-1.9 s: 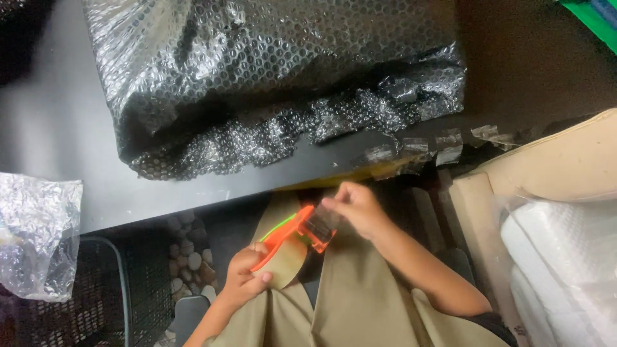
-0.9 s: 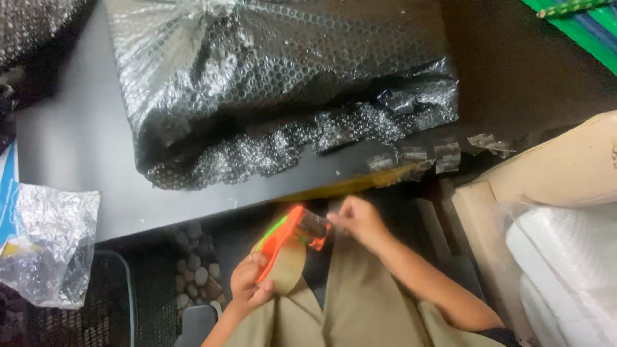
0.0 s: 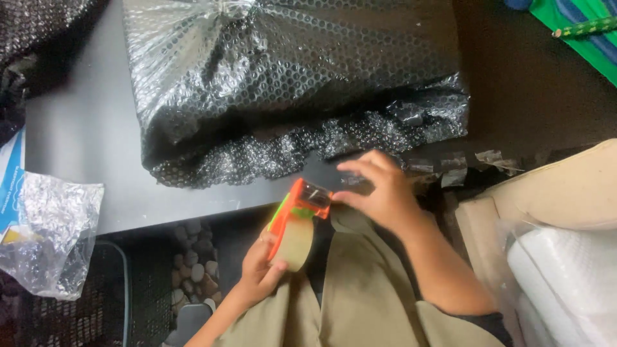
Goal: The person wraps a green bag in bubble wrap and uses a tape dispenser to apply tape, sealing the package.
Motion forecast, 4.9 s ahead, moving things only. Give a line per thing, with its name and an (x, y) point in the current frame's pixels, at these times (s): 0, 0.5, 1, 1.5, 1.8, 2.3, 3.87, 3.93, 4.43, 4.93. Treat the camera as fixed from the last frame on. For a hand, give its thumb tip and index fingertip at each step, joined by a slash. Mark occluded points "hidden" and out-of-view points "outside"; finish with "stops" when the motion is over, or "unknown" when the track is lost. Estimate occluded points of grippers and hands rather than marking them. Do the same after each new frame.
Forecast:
orange tape dispenser with tape roll: (295, 224) (288, 228) (280, 235) (272, 252) (266, 257) (131, 230) (83, 185) stops
black bubble-wrapped package: (297, 73) (297, 73) (297, 73) (297, 73) (297, 73) (297, 73) (292, 19) (292, 25) (280, 30) (286, 27)
piece of clear tape: hidden hidden hidden (315, 202) (308, 207) (286, 205) hidden hidden hidden hidden
left hand: (282, 261)/(282, 256) (300, 267)/(278, 265) (284, 283)/(261, 254) (257, 297)/(237, 281) (244, 293)/(234, 285) (135, 250)/(135, 234) (142, 22)/(123, 1) outside outside outside
right hand: (336, 197)/(341, 167) (311, 217)/(317, 216) (318, 225)/(329, 229) (324, 195)/(337, 198) (316, 197)/(327, 201) (283, 226)/(289, 225) outside outside outside outside

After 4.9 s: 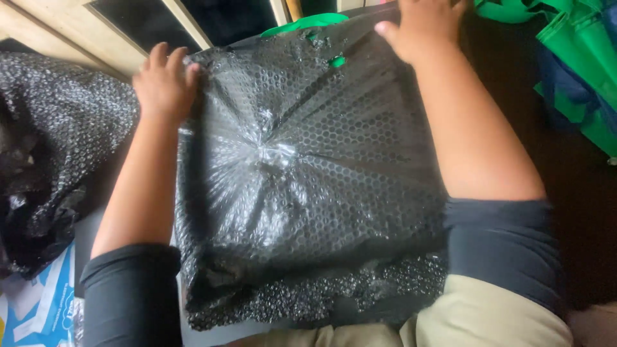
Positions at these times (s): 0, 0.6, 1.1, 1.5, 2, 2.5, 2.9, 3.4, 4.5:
black bubble-wrapped package: (313, 164) (323, 167) (323, 201) (326, 193) (328, 201) (324, 205) (324, 197) (327, 193) (321, 198)
left hand: (196, 63)/(184, 48) (265, 183)/(245, 140) (325, 307)/(329, 289) (322, 263)/(321, 247) (338, 290)/(317, 247) (316, 260)/(320, 256) (312, 248)/(312, 246) (323, 257)/(341, 245) (323, 254)/(338, 242)
right hand: (380, 23)/outside (282, 220)/(280, 160) (357, 285)/(348, 276) (358, 308)/(352, 273) (346, 259)/(348, 254) (347, 252)/(352, 250) (353, 253)/(353, 249) (349, 219)/(364, 220) (580, 332)/(576, 328)

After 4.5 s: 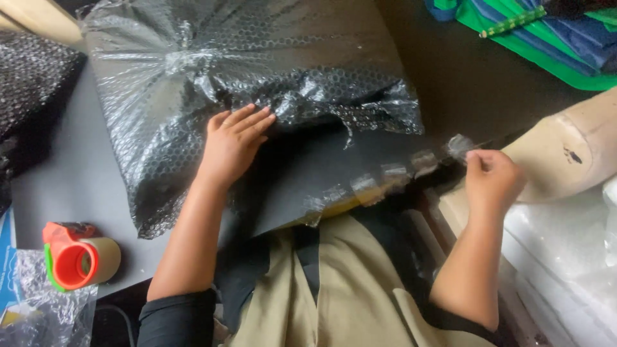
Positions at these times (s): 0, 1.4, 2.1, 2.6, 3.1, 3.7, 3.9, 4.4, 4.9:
black bubble-wrapped package: (249, 73) (242, 68) (247, 65) (255, 72) (260, 67) (256, 66) (257, 69) (257, 67) (251, 66)
piece of clear tape: (475, 157) (262, 93) hidden hidden hidden hidden hidden hidden hidden
left hand: (264, 136)/(273, 117) (267, 135)/(272, 126) (203, 149)/(191, 127) (157, 189)/(147, 175) (194, 241)/(175, 223) (227, 230)/(208, 196) (211, 201)/(213, 188) (202, 192)/(198, 189) (191, 177)/(192, 176)
right hand: (475, 155)/(473, 154) (269, 108)/(255, 76) (281, 121)/(263, 101) (289, 157)/(276, 134) (249, 187)/(236, 187) (243, 207)/(244, 209) (229, 205)/(233, 207) (211, 158)/(202, 151) (207, 158)/(208, 148)

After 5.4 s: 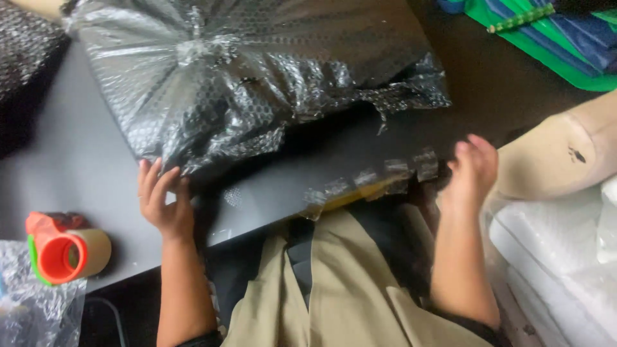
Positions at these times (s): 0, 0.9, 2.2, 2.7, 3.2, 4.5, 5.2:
black bubble-wrapped package: (255, 60) (256, 59) (253, 46) (243, 45) (240, 52) (245, 50) (246, 49)
piece of clear tape: (457, 159) (260, 223) (196, 147) hidden hidden hidden hidden
left hand: (186, 176)/(176, 170) (179, 171)/(176, 171) (192, 176)/(182, 166) (192, 173)/(167, 155) (227, 151)/(219, 136) (362, 133)/(364, 128) (350, 115)/(362, 110)
right hand: (459, 145)/(471, 140) (264, 228)/(267, 220) (213, 167)/(193, 149) (317, 115)/(313, 93) (407, 157)/(423, 136) (402, 113)/(404, 110) (367, 123)/(376, 107)

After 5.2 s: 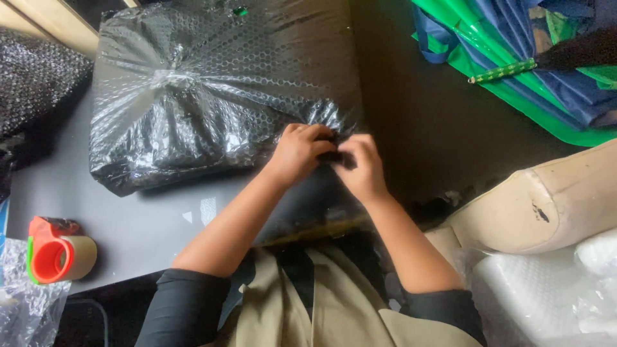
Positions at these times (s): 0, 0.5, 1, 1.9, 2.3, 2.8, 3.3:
black bubble-wrapped package: (224, 92) (221, 91) (220, 96) (215, 101) (213, 94) (215, 94) (217, 90)
piece of clear tape: hidden hidden hidden (355, 221) (330, 126) (332, 127) (330, 120)
left hand: (320, 153)/(330, 149) (323, 147)/(318, 131) (319, 156)/(328, 140) (312, 157)/(322, 142) (308, 156)/(317, 144) (311, 157)/(323, 143) (305, 167)/(314, 154)
right hand: (336, 161)/(340, 148) (340, 137)/(351, 125) (343, 136)/(364, 123) (362, 214)/(364, 209) (330, 140)/(337, 138) (331, 142)/(341, 134) (329, 148)/(322, 124)

